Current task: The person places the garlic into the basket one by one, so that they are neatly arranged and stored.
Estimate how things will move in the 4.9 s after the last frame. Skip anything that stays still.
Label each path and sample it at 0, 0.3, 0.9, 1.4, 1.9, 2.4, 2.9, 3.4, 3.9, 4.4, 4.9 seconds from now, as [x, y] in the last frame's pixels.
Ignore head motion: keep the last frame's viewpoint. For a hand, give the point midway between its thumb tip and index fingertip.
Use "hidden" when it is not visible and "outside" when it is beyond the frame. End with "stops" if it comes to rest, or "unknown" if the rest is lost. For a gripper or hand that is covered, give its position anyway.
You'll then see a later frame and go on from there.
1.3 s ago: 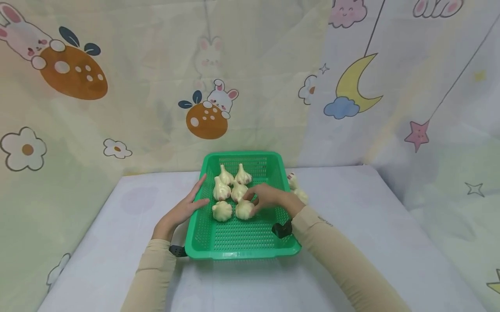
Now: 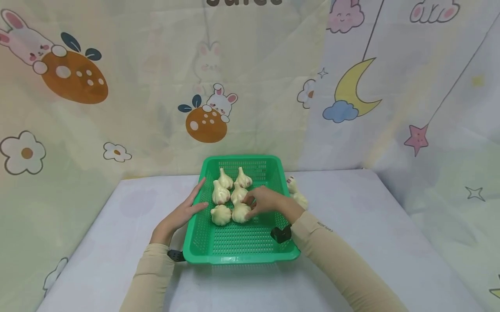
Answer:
white garlic bulb: [300, 201] [300, 201] [300, 201] [300, 201] [300, 202] [300, 202] [300, 202] [303, 201] [304, 192] [301, 186] [289, 189]
right hand: [245, 211] [243, 196] [294, 181] [299, 195] [300, 202] [300, 203] [302, 203] [306, 202] [308, 195] [306, 190] [294, 193]

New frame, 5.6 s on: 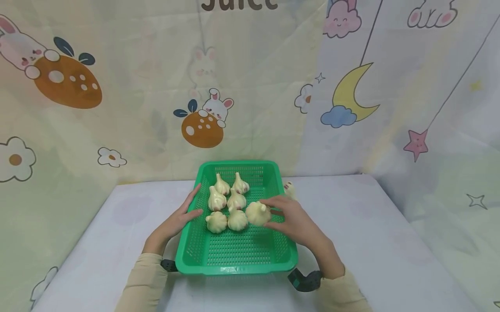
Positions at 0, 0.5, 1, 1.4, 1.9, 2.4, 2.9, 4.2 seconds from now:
white garlic bulb: [258, 213] [249, 223] [248, 228] [244, 235] [237, 232] [229, 231] [222, 234] [220, 242]
right hand: [264, 216] [254, 225] [252, 230] [247, 235] [240, 233] [231, 232] [226, 235] [223, 242]

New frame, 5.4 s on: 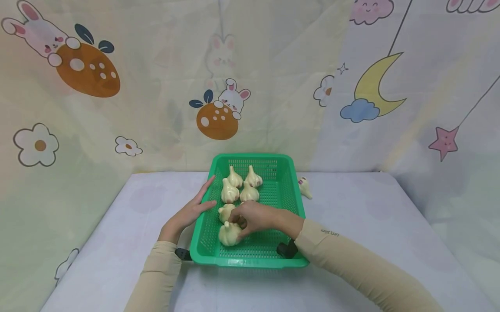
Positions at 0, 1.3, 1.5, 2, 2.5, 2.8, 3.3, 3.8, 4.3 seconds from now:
white garlic bulb: [230, 234] [227, 235] [227, 235] [226, 234] [226, 234] [226, 233] [226, 234] [226, 233] [226, 243]

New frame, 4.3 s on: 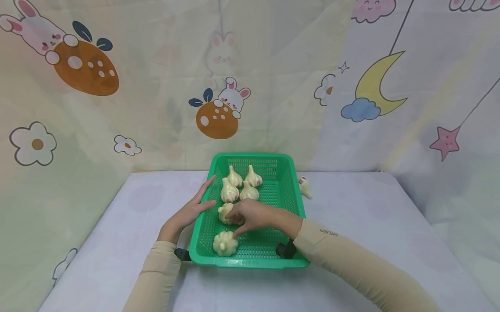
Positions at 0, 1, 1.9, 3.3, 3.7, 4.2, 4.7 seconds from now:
white garlic bulb: [304, 186] [304, 186] [304, 186] [307, 186] [309, 186] [313, 189] [316, 190]
right hand: [233, 234] [254, 190] [308, 174] [307, 183] [309, 180] [312, 187] [317, 186]

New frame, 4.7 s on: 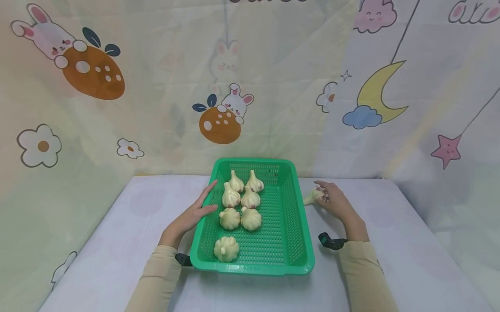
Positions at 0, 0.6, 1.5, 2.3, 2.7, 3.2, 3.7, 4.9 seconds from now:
white garlic bulb: [317, 196] [317, 195] [321, 195] [322, 194] [323, 195] [325, 194] [330, 193] [326, 197]
right hand: [319, 192] [320, 193] [326, 195] [327, 194] [328, 195] [330, 194] [332, 192] [326, 196]

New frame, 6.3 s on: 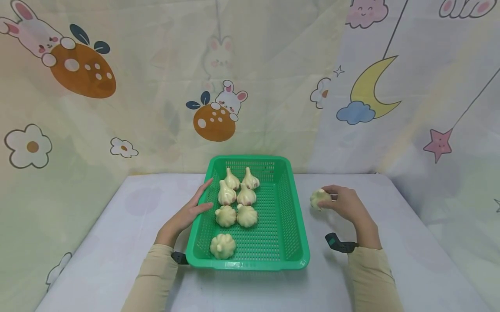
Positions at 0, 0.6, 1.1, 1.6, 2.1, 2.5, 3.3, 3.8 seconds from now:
white garlic bulb: [320, 200] [320, 201] [321, 199] [318, 196] [316, 195] [312, 195] [302, 196] [298, 197]
right hand: [323, 198] [323, 199] [324, 196] [323, 194] [320, 192] [317, 191] [306, 192] [302, 193]

